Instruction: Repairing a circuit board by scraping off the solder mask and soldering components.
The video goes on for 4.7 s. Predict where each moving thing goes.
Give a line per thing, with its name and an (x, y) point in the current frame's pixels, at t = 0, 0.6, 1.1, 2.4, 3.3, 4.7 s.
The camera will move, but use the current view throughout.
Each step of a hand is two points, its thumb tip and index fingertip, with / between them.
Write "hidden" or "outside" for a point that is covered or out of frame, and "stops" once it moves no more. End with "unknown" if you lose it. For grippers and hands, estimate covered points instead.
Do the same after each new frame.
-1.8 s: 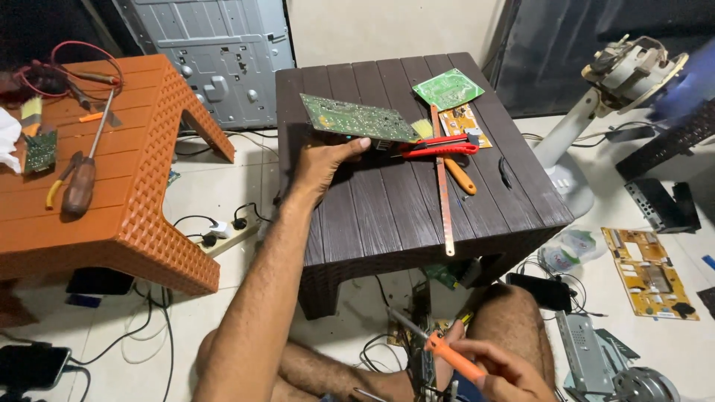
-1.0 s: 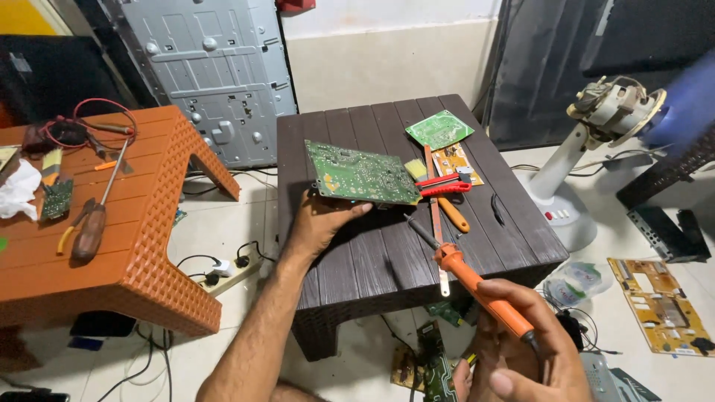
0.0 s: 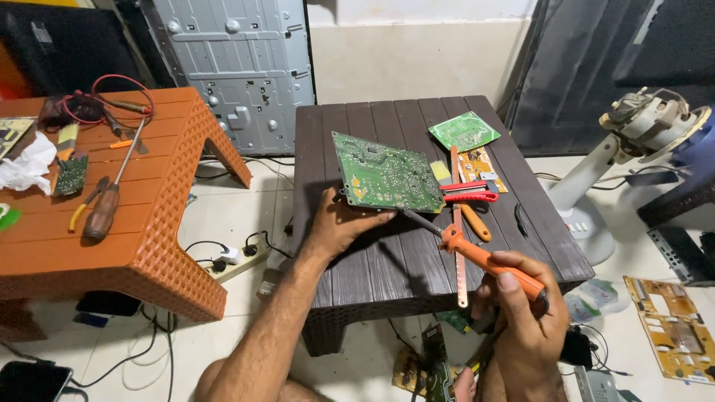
right hand: (505, 276)/(498, 259) (504, 269)/(498, 254) (501, 264)/(492, 250) (498, 266)/(490, 252) (497, 282)/(491, 262) (486, 274)/(480, 257)

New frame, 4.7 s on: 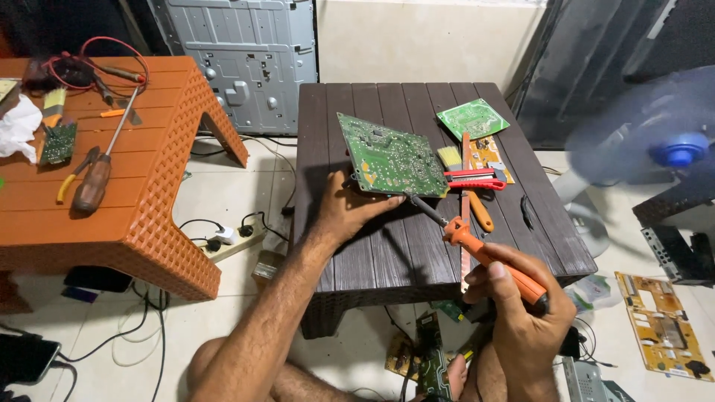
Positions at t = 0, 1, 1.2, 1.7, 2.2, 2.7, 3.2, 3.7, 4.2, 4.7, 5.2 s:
orange soldering iron: (468, 240) (467, 240) (467, 241) (466, 241) (463, 225) (576, 194) (519, 161) (489, 155) (462, 149) stops
left hand: (399, 203)/(389, 180) (398, 206)/(387, 179) (399, 206)/(385, 178) (399, 206)/(386, 181) (397, 189)/(389, 182) (395, 189)/(390, 178) (392, 193)/(380, 183) (395, 189)/(380, 178) stops
right hand: (496, 265)/(490, 248) (494, 266)/(489, 251) (494, 267)/(490, 251) (493, 265)/(488, 250) (510, 268)/(488, 232) (584, 226)/(618, 223) (538, 157)/(529, 157) (504, 129)/(481, 140) (468, 122)/(452, 139) stops

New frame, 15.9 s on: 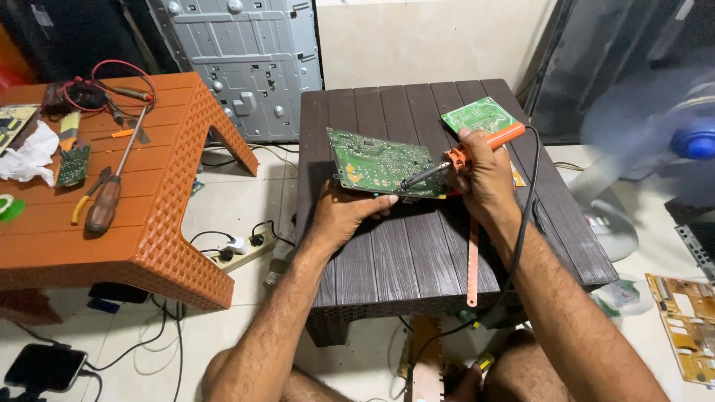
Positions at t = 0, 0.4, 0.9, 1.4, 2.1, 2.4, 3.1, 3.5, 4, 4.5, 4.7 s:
orange soldering iron: (465, 155) (464, 155) (463, 155) (472, 155) outside (420, 361) hidden hidden hidden hidden hidden
right hand: (459, 128)/(466, 150) (459, 127)/(466, 151) (458, 128)/(466, 149) (477, 127)/(479, 146) outside (434, 389)/(407, 347) (450, 346)/(418, 321) (454, 380)/(426, 347) (439, 398)/(429, 360) (393, 377)/(399, 349) (375, 362)/(385, 339)

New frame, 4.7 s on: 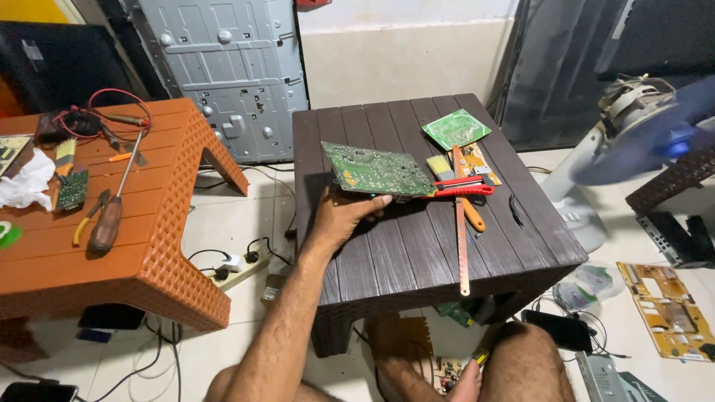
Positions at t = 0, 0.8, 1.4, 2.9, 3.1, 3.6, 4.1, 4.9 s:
right hand: (374, 374)/(382, 349) (388, 346)/(404, 351) (367, 331)/(376, 332) (365, 335)/(368, 331) (369, 341)/(367, 339) (358, 339)/(371, 330) (375, 367)/(383, 351) unknown

